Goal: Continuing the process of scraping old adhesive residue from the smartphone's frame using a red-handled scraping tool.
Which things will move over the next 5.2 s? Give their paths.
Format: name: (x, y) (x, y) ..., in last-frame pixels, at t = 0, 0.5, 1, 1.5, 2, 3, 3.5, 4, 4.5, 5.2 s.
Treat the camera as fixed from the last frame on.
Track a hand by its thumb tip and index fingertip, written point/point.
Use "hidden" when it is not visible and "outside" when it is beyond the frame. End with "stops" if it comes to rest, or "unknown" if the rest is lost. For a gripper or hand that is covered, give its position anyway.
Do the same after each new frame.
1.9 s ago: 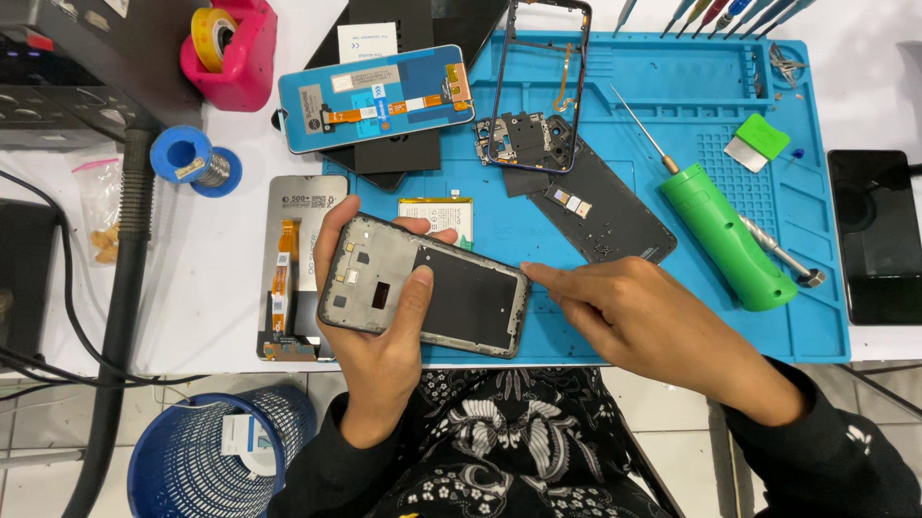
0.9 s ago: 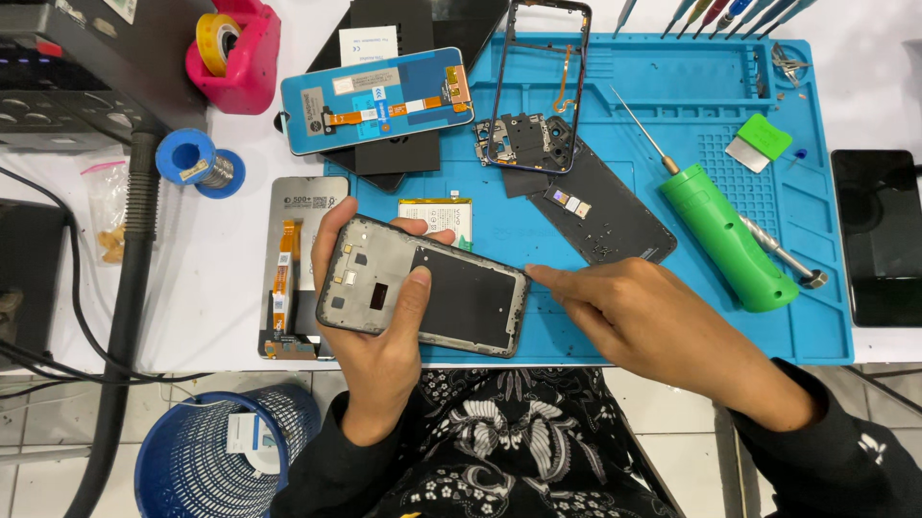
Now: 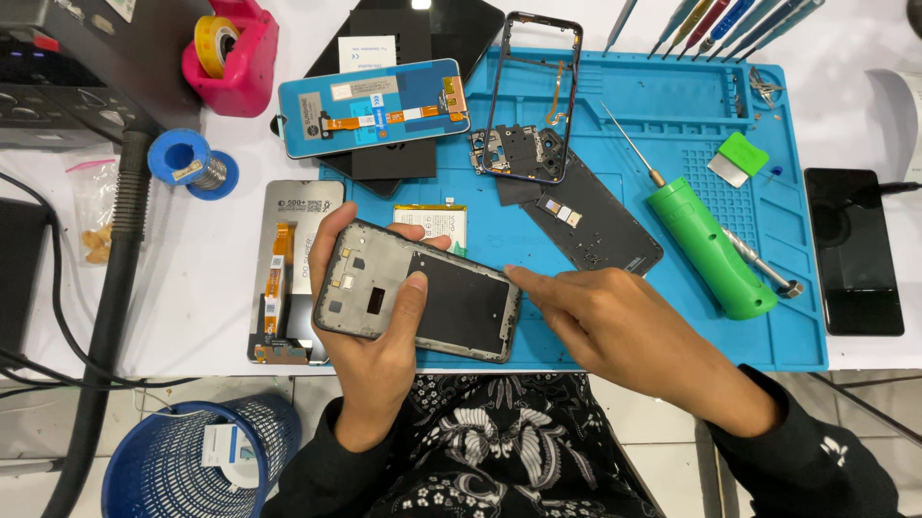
right hand: (543, 309)/(506, 267) (549, 309)/(510, 271) (546, 305)/(507, 269) (533, 304)/(497, 264) (528, 300)/(490, 263) (513, 297)/(477, 257) (516, 295)/(481, 260) (511, 296)/(475, 255) (582, 306)/(569, 276) (548, 331)/(527, 278)

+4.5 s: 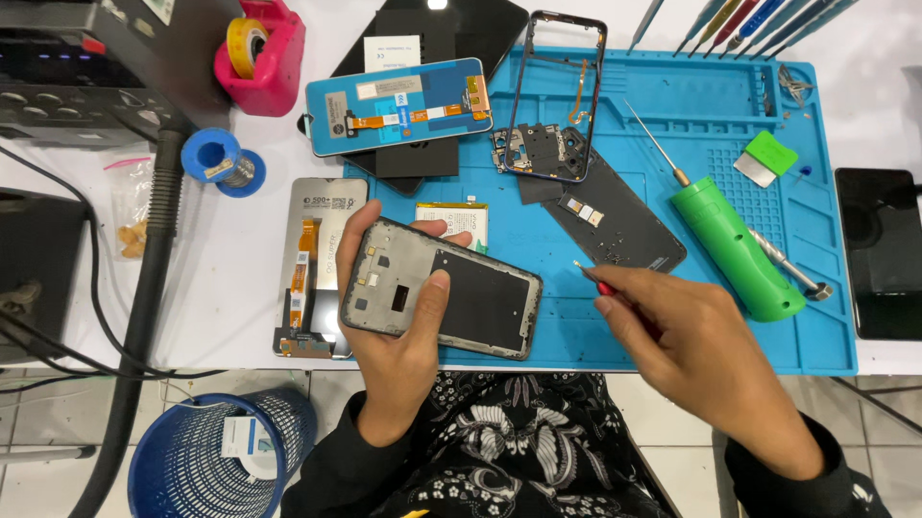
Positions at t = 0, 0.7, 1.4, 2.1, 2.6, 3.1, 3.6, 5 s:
right hand: (604, 306)/(591, 276) (568, 331)/(548, 278) (564, 323)/(544, 276) (568, 313)/(537, 269) (556, 310)/(531, 271) (558, 314)/(533, 270) (554, 312)/(527, 268) (527, 307)/(506, 258)

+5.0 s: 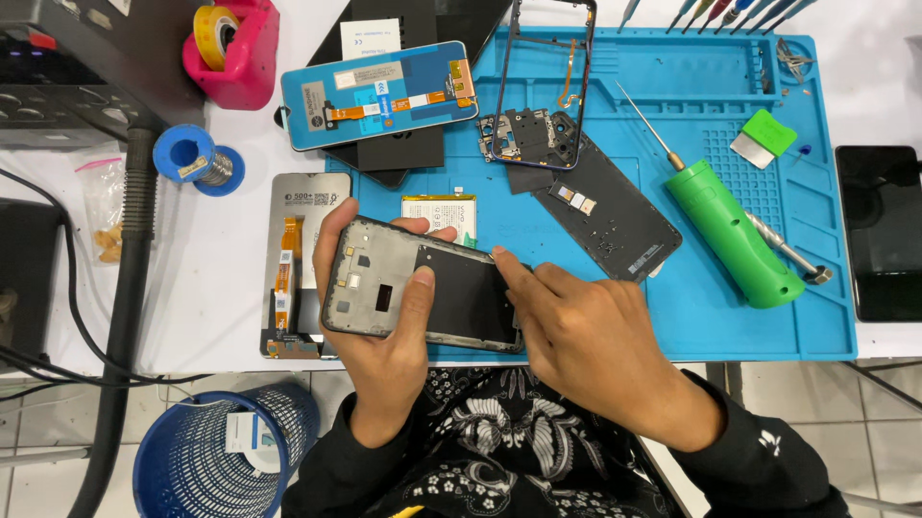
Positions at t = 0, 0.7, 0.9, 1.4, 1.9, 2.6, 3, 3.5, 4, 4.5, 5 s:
grey and black smartphone frame: (426, 285) (425, 287) (426, 288) (423, 285) (424, 286) (423, 288) (422, 290) (424, 289) (425, 287) (429, 295) (495, 327)
red-handled scraping tool: hidden hidden hidden hidden hidden hidden hidden hidden hidden (653, 271) (747, 369)
left hand: (422, 268)/(360, 208) (423, 270)/(359, 208) (423, 270)/(361, 210) (422, 270)/(357, 211) (424, 270)/(357, 214) (420, 271)/(352, 208) (419, 272)/(351, 212) (421, 271)/(351, 210) (423, 272)/(354, 208) (413, 279)/(323, 196) (471, 299)/(388, 180)
right hand: (519, 299)/(496, 250) (514, 297)/(492, 249) (510, 295)/(487, 248) (519, 296)/(494, 251) (512, 296)/(487, 247) (506, 291)/(482, 247) (510, 297)/(490, 246) (507, 294)/(491, 245) (495, 284)/(499, 255) (658, 277)/(632, 253) (660, 370)/(643, 301)

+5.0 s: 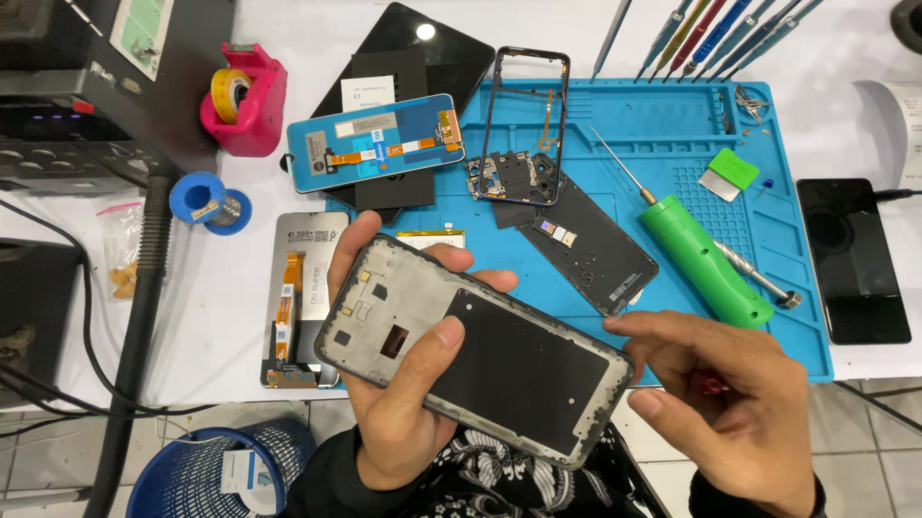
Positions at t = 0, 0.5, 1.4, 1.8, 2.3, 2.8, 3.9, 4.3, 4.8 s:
grey and black smartphone frame: (473, 350) (469, 345) (431, 315) (444, 329) (456, 330) (465, 332) (475, 340) (447, 330) (461, 334)
red-handled scraping tool: (707, 384) (657, 369) (608, 310) (624, 325) (621, 330) (603, 337) (591, 331) (663, 328) (635, 335)
left hand: (449, 324)/(376, 221) (467, 322)/(399, 223) (417, 295)/(360, 223) (433, 311)/(376, 229) (450, 309)/(400, 223) (463, 312)/(416, 230) (476, 318)/(434, 235) (437, 309)/(377, 228) (451, 314)/(393, 227)
right hand: (630, 387)/(614, 323) (603, 343)/(611, 364) (562, 329)/(550, 335) (559, 344)/(597, 377) (564, 347)/(585, 375) (544, 326)/(623, 354) (539, 323)/(616, 347) (599, 312)/(593, 342) (566, 333)/(608, 367)

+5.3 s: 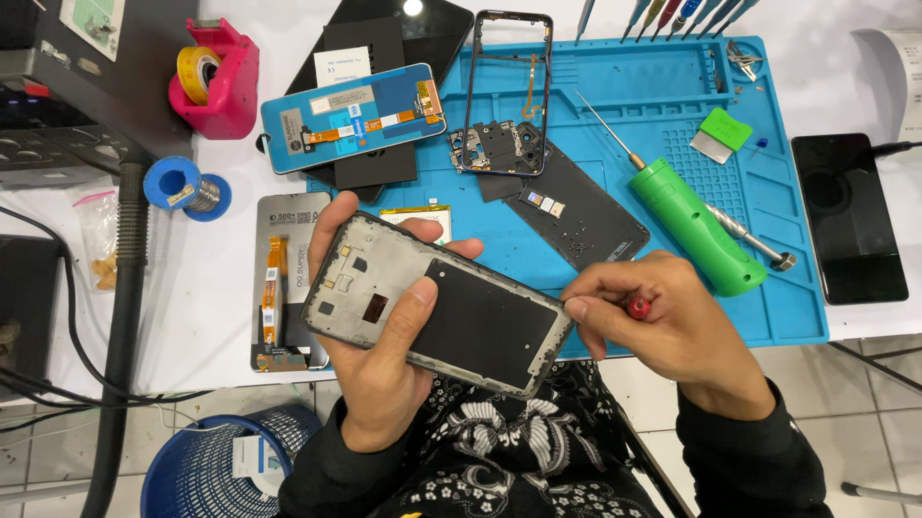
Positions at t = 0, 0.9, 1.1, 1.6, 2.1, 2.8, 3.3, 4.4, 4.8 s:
grey and black smartphone frame: (438, 304) (432, 308) (415, 308) (422, 322) (432, 320) (467, 326) (422, 284) stops
red-handled scraping tool: (638, 308) (625, 289) (688, 284) (693, 350) (634, 332) (596, 306) (562, 304) (551, 297) hidden
left hand: (425, 284)/(356, 201) (408, 290)/(332, 212) (376, 291)/(287, 215) (372, 303)/(274, 225) (401, 298)/(346, 211) (454, 294)/(427, 207) (417, 263)/(362, 200) (411, 271)/(355, 205) (410, 271)/(355, 206)
right hand: (564, 302)/(567, 333) (564, 267)/(594, 321) (620, 252)/(598, 282) (593, 343)/(581, 286) (559, 309)/(580, 341) (533, 289)/(581, 327) (577, 332)/(542, 281) (565, 310)/(531, 278) (569, 313)/(526, 275)

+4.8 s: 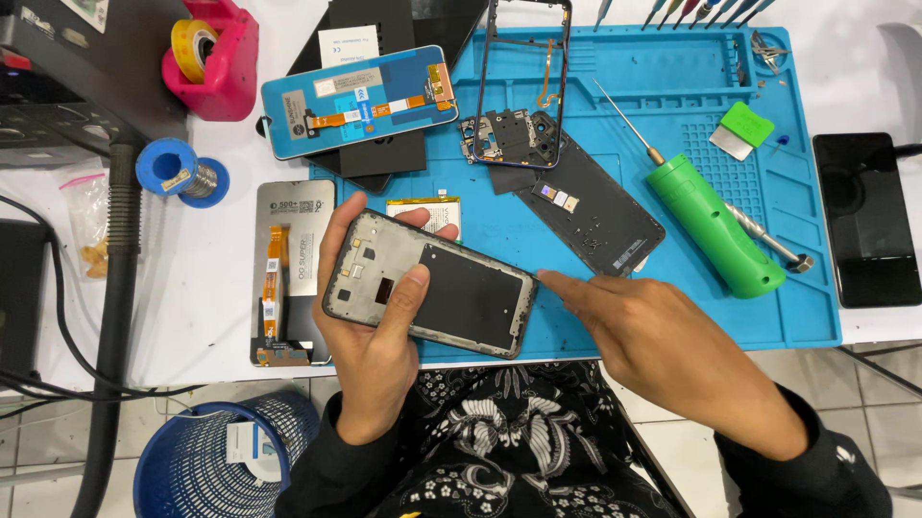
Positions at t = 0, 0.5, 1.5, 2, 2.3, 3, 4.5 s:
right hand: (581, 313)/(537, 272) (567, 307)/(524, 263) (545, 298)/(501, 254) (555, 300)/(502, 256) (540, 299)/(487, 250) (567, 316)/(538, 271) (541, 316)/(522, 261)

